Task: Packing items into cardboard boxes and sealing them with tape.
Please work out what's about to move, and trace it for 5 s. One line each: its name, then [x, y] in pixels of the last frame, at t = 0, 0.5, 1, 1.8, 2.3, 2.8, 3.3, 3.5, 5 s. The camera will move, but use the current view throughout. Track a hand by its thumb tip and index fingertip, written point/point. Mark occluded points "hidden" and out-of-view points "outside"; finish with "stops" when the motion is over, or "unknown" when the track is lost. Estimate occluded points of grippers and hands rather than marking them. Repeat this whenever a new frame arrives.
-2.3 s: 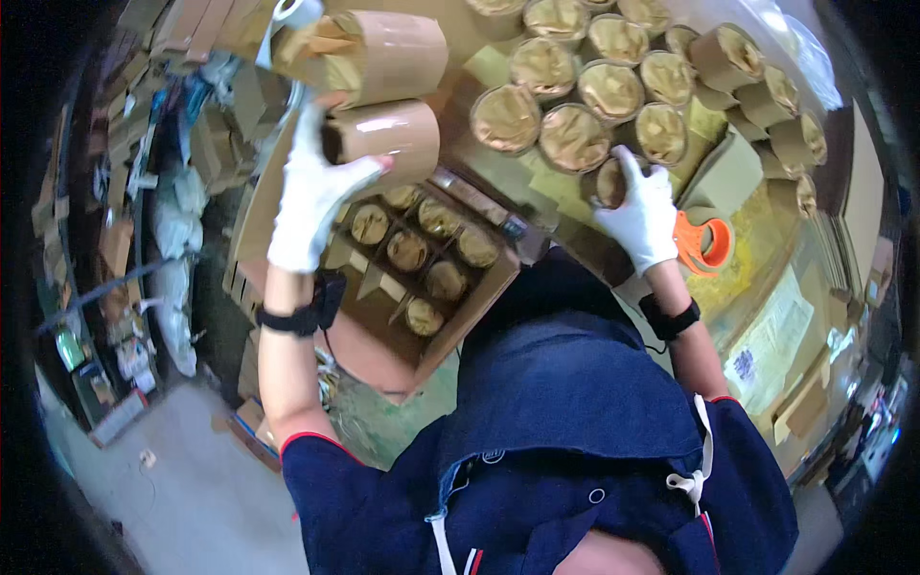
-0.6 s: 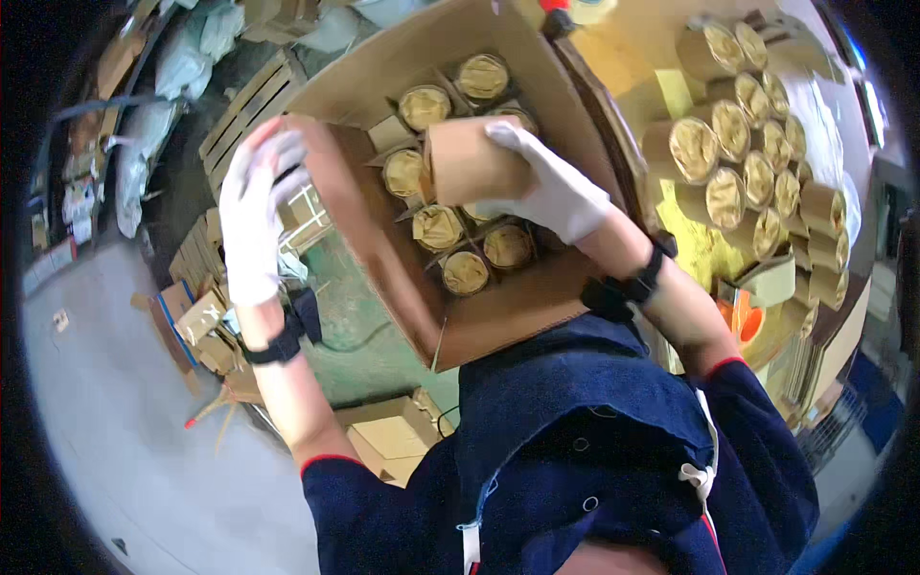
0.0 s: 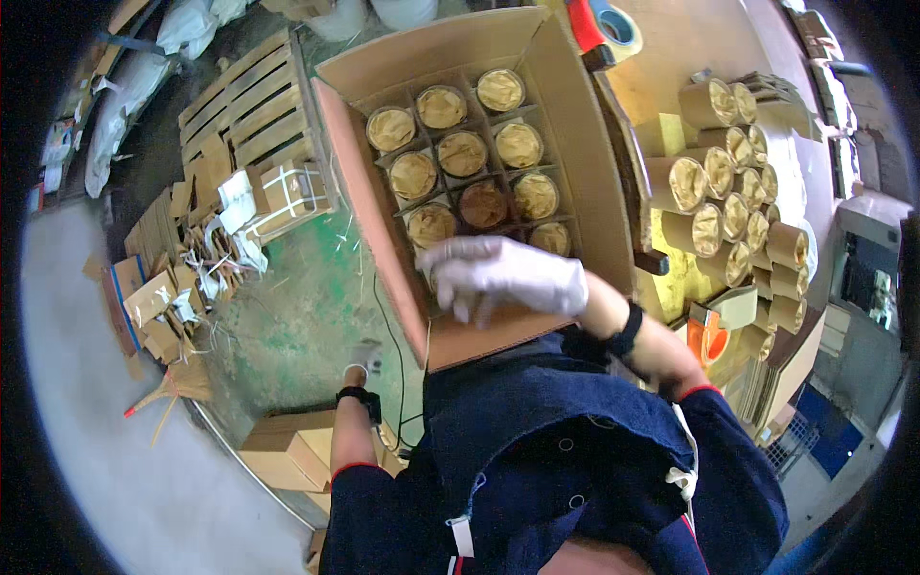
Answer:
white foam packets: hidden hidden hidden hidden [250, 201] [250, 201] [259, 206] [256, 203] [189, 203]
left hand: [378, 338]/[379, 341] [399, 335]/[398, 329] [420, 320]/[425, 317] [358, 426]/[357, 423] [302, 356]/[301, 348] [238, 215]/[236, 207] [258, 212]/[251, 203] [255, 208]/[250, 199] [175, 199]/[210, 185]
right hand: [449, 280]/[424, 268] [437, 450]/[424, 430] [441, 383]/[438, 365] [420, 347]/[430, 332] [315, 335]/[330, 327] [259, 207]/[264, 203] [275, 192]/[274, 188] [269, 193]/[268, 189] [413, 30]/[409, 56]

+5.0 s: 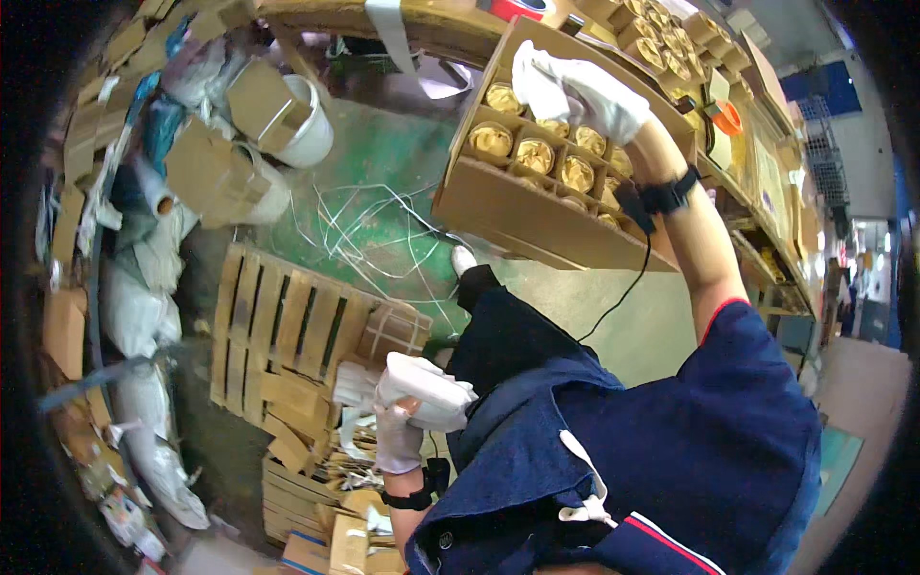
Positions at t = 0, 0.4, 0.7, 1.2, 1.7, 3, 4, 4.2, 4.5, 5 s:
white foam packet: [538, 81] [517, 104] [522, 94] stops
white foam packet: hidden hidden hidden hidden [586, 154] [600, 135] stops
white foam packets: [427, 391] [488, 245] [524, 168] [528, 191] [538, 216] hidden hidden hidden hidden hidden
white foam packets: [355, 384] [355, 384] [355, 384] [355, 384] [355, 384] [355, 384] [357, 378] [355, 374] [363, 366] [363, 375]
left hand: [414, 401]/[418, 362] [472, 230]/[467, 219] [526, 132]/[508, 120] [525, 138]/[528, 148] [545, 164]/[541, 162] [441, 287]/[436, 276] [357, 388]/[350, 392] [359, 381]/[350, 391] [368, 370]/[361, 378] [357, 380]/[365, 380]
right hand: [536, 73]/[530, 97] [494, 113]/[500, 120] [544, 125]/[526, 136] [544, 124]/[552, 135] [582, 145]/[594, 165] [600, 131]/[597, 131] [361, 374]/[367, 362] [359, 375]/[370, 365] [356, 366]/[368, 358] [355, 363]/[365, 362]

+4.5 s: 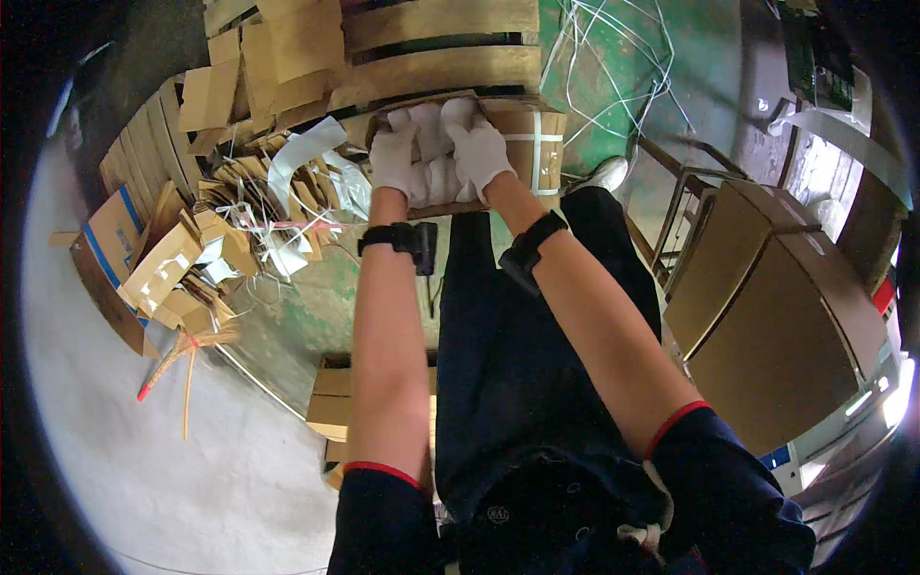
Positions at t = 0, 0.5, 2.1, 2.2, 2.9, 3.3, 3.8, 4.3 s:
white foam packets: [430, 126] [422, 140] [823, 461] [834, 443] [840, 381] [840, 353] [853, 393] [854, 365]
white foam packet: hidden hidden hidden hidden [838, 457] [757, 337] [755, 328] [755, 328]
left hand: [429, 138]/[399, 130] [404, 136]/[405, 140] [815, 469]/[835, 382] [835, 455]/[844, 381] unknown
right hand: [437, 126]/[453, 131] [453, 129]/[453, 135] [822, 498]/[839, 443] [825, 478]/[837, 434] [829, 461]/[833, 446] [751, 339]/[744, 338] [845, 421]/[833, 394] [839, 427]/[843, 407]

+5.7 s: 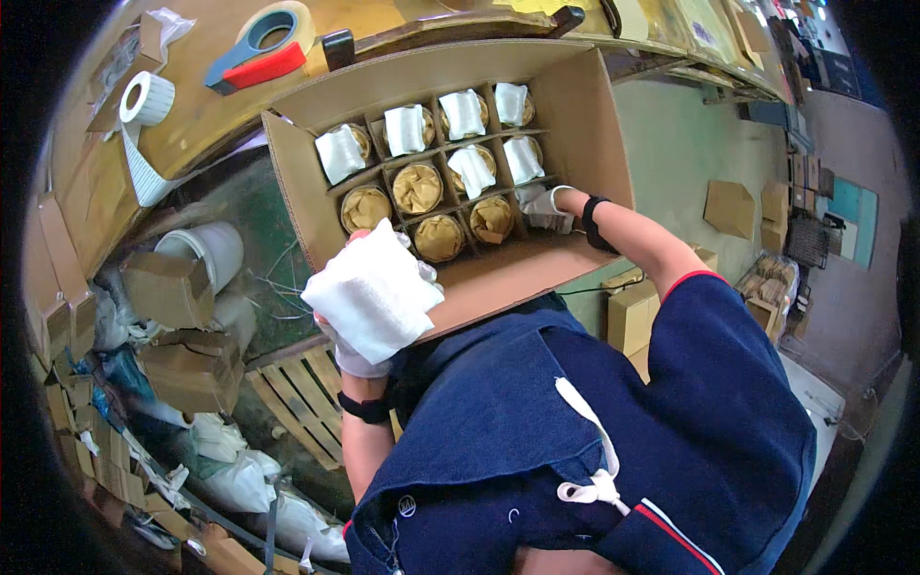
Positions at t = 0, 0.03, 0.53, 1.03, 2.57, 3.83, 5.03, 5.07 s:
white foam packets: [374, 290] [373, 292] [370, 288] [391, 273] [356, 285] [378, 285] [388, 331] [390, 327]
white foam packet: hidden hidden hidden hidden hidden [429, 233] [387, 270] [387, 270]
left hand: [299, 309]/[364, 233] [298, 309]/[359, 234] [313, 309]/[357, 232] [360, 274]/[371, 218] [314, 294]/[330, 242] [367, 277]/[358, 255] [369, 320]/[372, 293] [367, 319]/[370, 290]
right hand: [525, 211]/[528, 213] [528, 211]/[532, 213] [426, 204]/[455, 211] [405, 245]/[389, 208] [483, 197]/[477, 201] [444, 241]/[461, 247] [381, 255]/[401, 249] [388, 279]/[414, 272]

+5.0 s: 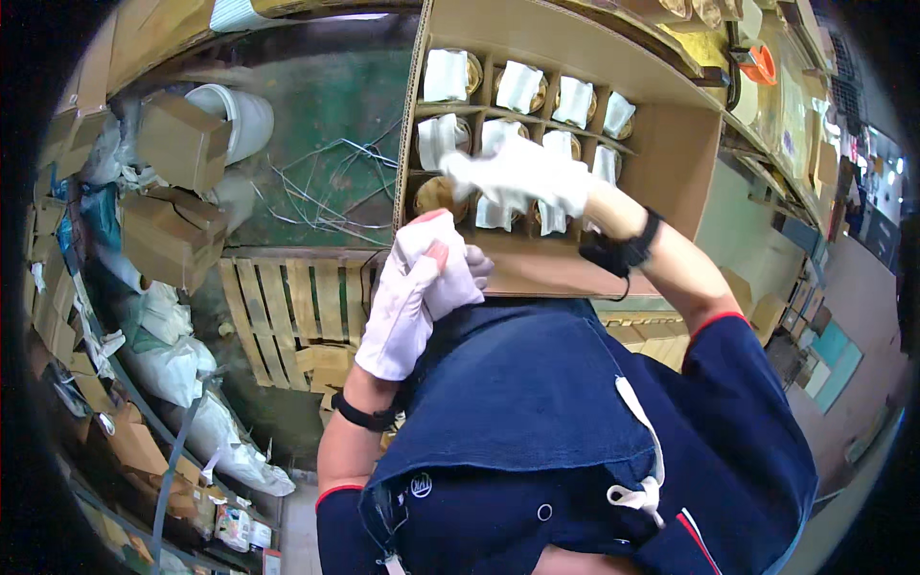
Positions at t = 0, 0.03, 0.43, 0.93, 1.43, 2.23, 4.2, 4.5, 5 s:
white foam packets: [448, 266] [453, 263] [459, 191] [451, 192] [463, 182] stops
roll of white labels with trailing strip: [237, 14] [237, 14] [237, 14] [237, 14] outside [266, 78] [331, 55] [374, 24] [332, 37]
left hand: [442, 244]/[445, 218] [440, 242]/[444, 215] [365, 263]/[383, 235] [238, 96]/[237, 78] [289, 31]/[293, 27] [265, 122]/[302, 100] [340, 141]/[381, 121] [377, 113]/[431, 107] [325, 127]/[356, 111]
right hand: [458, 186]/[474, 191] [461, 213]/[481, 220] [468, 187]/[482, 205] [456, 192]/[458, 194] outside [291, 80]/[312, 79] [443, 66]/[433, 51] [416, 136]/[418, 116] [541, 81]/[551, 79]

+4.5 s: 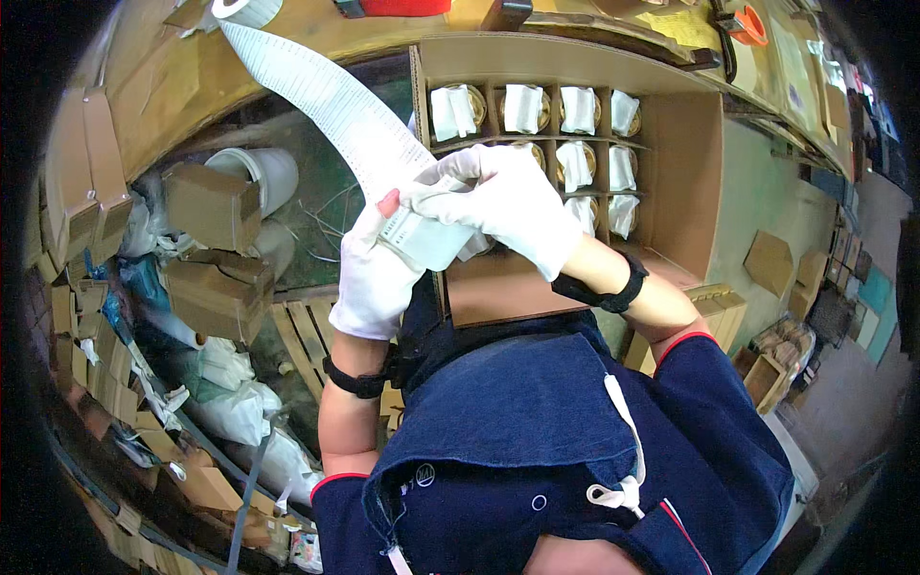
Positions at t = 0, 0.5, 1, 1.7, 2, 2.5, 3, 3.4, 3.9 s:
roll of white labels with trailing strip: [359, 129] [328, 142] [361, 124] [344, 117] [372, 121] [378, 110] [372, 112] [359, 116] [358, 108]
left hand: [388, 194]/[432, 175] [348, 213]/[370, 188] [392, 213]/[409, 179] [381, 200]/[376, 166] [373, 204]/[384, 177] [421, 226]/[397, 163] [389, 166]/[430, 150] [361, 187]/[381, 162] [367, 182]/[396, 156]
right hand: [426, 209]/[424, 186] [531, 100]/[540, 95] [438, 183]/[413, 145] [569, 108]/[570, 102] [600, 87]/[603, 84] [434, 201]/[417, 165] [468, 167]/[460, 149] [623, 114]/[629, 103] [555, 103]/[547, 96]

